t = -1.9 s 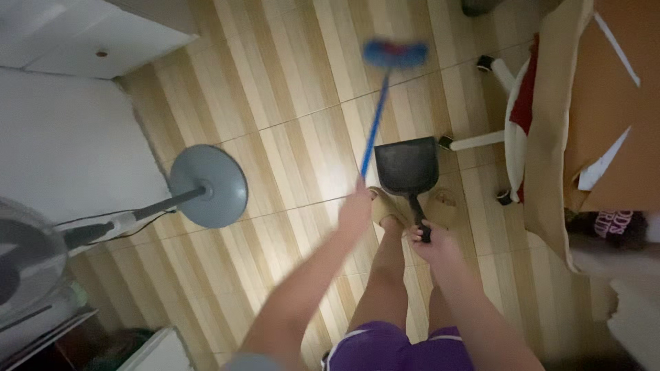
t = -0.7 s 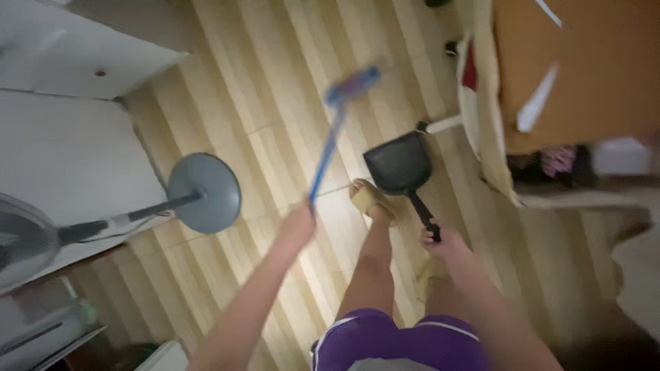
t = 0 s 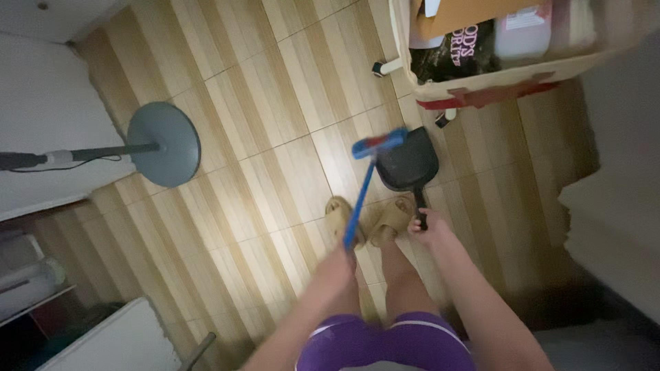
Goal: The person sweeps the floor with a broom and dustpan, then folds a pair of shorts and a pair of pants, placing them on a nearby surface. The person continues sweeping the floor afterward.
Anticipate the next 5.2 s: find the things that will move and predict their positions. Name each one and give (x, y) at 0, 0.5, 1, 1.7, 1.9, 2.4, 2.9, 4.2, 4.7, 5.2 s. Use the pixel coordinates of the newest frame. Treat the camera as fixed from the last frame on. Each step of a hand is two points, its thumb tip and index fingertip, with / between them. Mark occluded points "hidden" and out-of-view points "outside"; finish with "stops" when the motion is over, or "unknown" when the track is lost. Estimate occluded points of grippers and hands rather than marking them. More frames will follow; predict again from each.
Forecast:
blue broom: (367, 180) (367, 190) (346, 163) (211, 212) (256, 208) (253, 247) (294, 244) (267, 224) (157, 253) (163, 212)
black long-handled dustpan: (410, 167) (407, 172) (392, 158) (355, 154) (341, 159) (336, 165) (342, 170) (329, 159) (296, 151) (253, 152)
left hand: (347, 243)/(341, 221) (348, 262)/(340, 249) (360, 245)/(353, 238) (244, 251)/(244, 251) (297, 231)/(298, 229) (268, 327)/(269, 326) (299, 272)/(299, 282) (277, 286)/(284, 282) (176, 287)/(181, 291) (229, 252)/(230, 252)
right hand: (424, 213)/(421, 214) (425, 213)/(424, 216) (418, 194)/(418, 197) (401, 176)/(404, 180) (384, 173)/(387, 174) (383, 176)/(384, 181) (380, 177)/(381, 177) (375, 163)/(380, 164) (353, 161)/(357, 157) (296, 155)/(298, 159)

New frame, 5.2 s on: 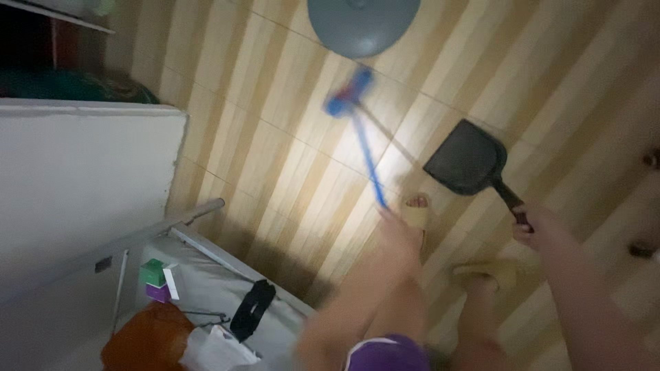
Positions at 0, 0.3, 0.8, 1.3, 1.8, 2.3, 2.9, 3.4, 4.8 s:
blue broom: (363, 139) (436, 194) (263, 133) (440, 216) (334, 152) (494, 242) (647, 147) outside outside
black long-handled dustpan: (472, 162) (474, 173) (461, 155) (466, 171) (460, 172) (508, 199) outside outside outside
left hand: (397, 243)/(392, 240) (404, 272)/(397, 271) (279, 178)/(278, 181) (420, 277)/(411, 265) (338, 223)/(332, 203) (472, 318)/(460, 289) (573, 222)/(559, 206) outside outside
right hand: (522, 211)/(523, 218) (521, 211)/(523, 215) (529, 206)/(527, 213) (522, 210)/(515, 215) (529, 220)/(527, 225) (533, 229)/(531, 233) outside/(651, 301) outside outside

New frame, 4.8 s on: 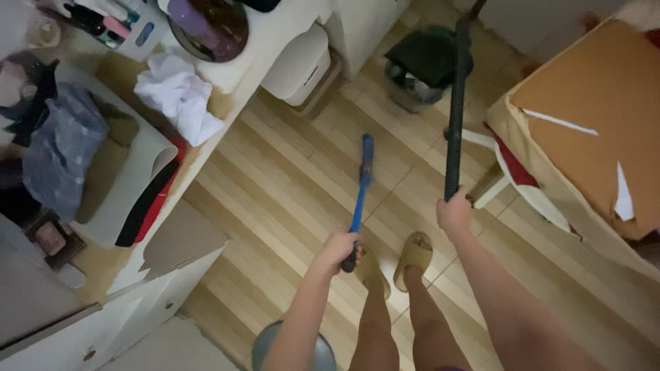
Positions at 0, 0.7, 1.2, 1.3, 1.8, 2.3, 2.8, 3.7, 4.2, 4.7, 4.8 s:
blue broom: (361, 198) (361, 197) (361, 193) (360, 193) (354, 192) (302, 261) (220, 337) (165, 315) (162, 314) (160, 300) (160, 300)
black long-handled dustpan: (443, 72) (435, 69) (440, 70) (441, 69) (437, 42) (344, 147) (261, 251) (202, 250) (200, 261) (214, 242) (214, 242)
left hand: (358, 235)/(359, 237) (358, 229)/(360, 233) (357, 228)/(357, 233) (356, 228)/(356, 232) (345, 225)/(348, 232) (280, 304)/(289, 305) (195, 363)/(201, 358) (93, 315)/(91, 304) (107, 318)/(106, 309) (244, 256)/(249, 252) (260, 233)/(266, 229)
right hand: (441, 195)/(455, 186) (442, 197)/(457, 188) (445, 196)/(462, 187) (446, 196)/(462, 186) (467, 193)/(473, 196) (420, 196)/(426, 199) (245, 245)/(250, 244) (170, 270)/(175, 269) (155, 275)/(160, 266) (264, 205)/(270, 205) (288, 188)/(292, 190)

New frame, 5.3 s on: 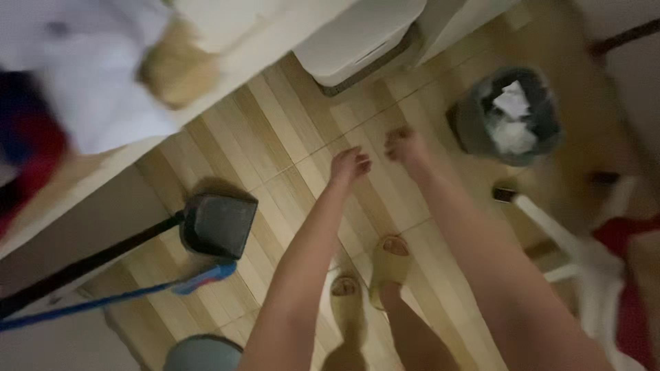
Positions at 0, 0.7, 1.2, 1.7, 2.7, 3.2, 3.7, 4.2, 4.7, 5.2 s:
white lidded storage box: (361, 43) (340, 47) (372, 116) (388, 227) (458, 350) outside outside stops
pink cardboard box: hidden hidden (332, 53) (350, 132) (394, 273) (415, 288) (408, 333) outside outside outside
left hand: (355, 150)/(359, 152) (328, 93)/(340, 95) (347, 189)/(361, 192) (371, 305)/(376, 304) (336, 287)/(337, 274) (372, 308)/(381, 294) outside/(381, 352) outside outside outside/(511, 369)
right hand: (390, 135)/(387, 135) (367, 66)/(368, 74) (388, 180)/(398, 180) (417, 274)/(419, 270) outside outside outside/(449, 367) outside outside outside

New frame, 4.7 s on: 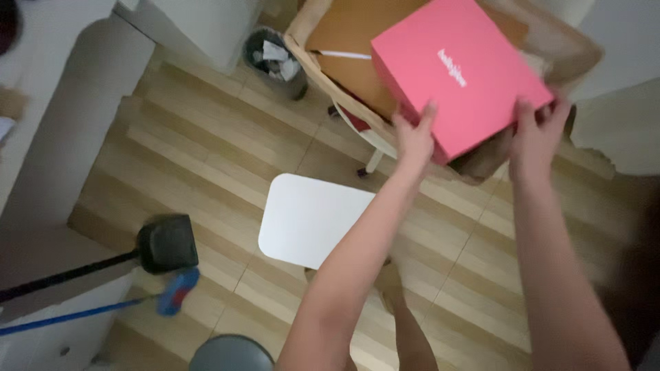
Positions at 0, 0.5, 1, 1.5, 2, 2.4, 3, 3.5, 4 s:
blue broom: (93, 311) (93, 311) (93, 311) (93, 311) (93, 311) (93, 311) (93, 311) (93, 311) outside
black long-handled dustpan: (157, 246) (157, 246) (157, 246) (157, 246) (157, 246) (157, 246) (157, 246) (157, 246) (114, 268)
white lidded storage box: (318, 222) (318, 222) (346, 231) (348, 236) (347, 236) (343, 232) (338, 219) stops
left hand: (432, 106)/(402, 101) (288, 213)/(282, 199) (272, 237)/(271, 236) (279, 225)/(279, 232) (279, 228)/(275, 234) (280, 225)/(273, 226) (260, 276)/(254, 265) (134, 350)/(128, 340) outside
right hand: (523, 103)/(548, 89) (419, 216)/(422, 198) (404, 244)/(413, 251) (409, 239)/(413, 248) (404, 233)/(411, 244) (405, 230)/(403, 239) (368, 256)/(370, 239) (243, 287)/(245, 276) outside

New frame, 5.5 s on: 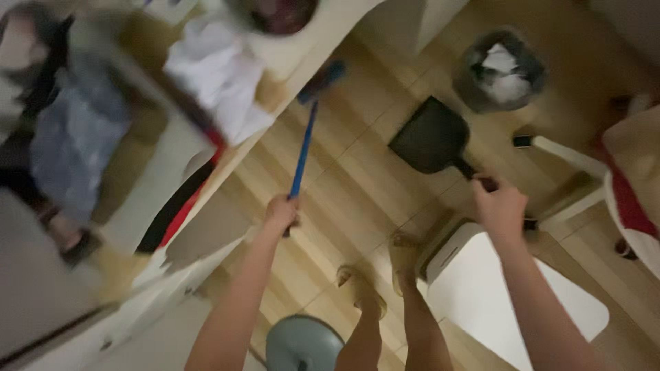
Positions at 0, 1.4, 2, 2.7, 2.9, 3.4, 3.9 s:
blue broom: (305, 149) (351, 105) (357, 107) (359, 106) (374, 148) (365, 139) (364, 141)
black long-handled dustpan: (435, 141) (422, 132) (421, 128) (427, 124) (427, 130) stops
left hand: (294, 198)/(294, 207) (362, 132)/(361, 142) (378, 158)/(376, 156) (373, 168)/(372, 166) (373, 209)/(367, 209) (350, 200)/(347, 179) (351, 194)/(346, 180)
right hand: (473, 181)/(479, 178) (442, 122)/(445, 131) (444, 117)/(448, 125) (460, 115)/(462, 124) stops

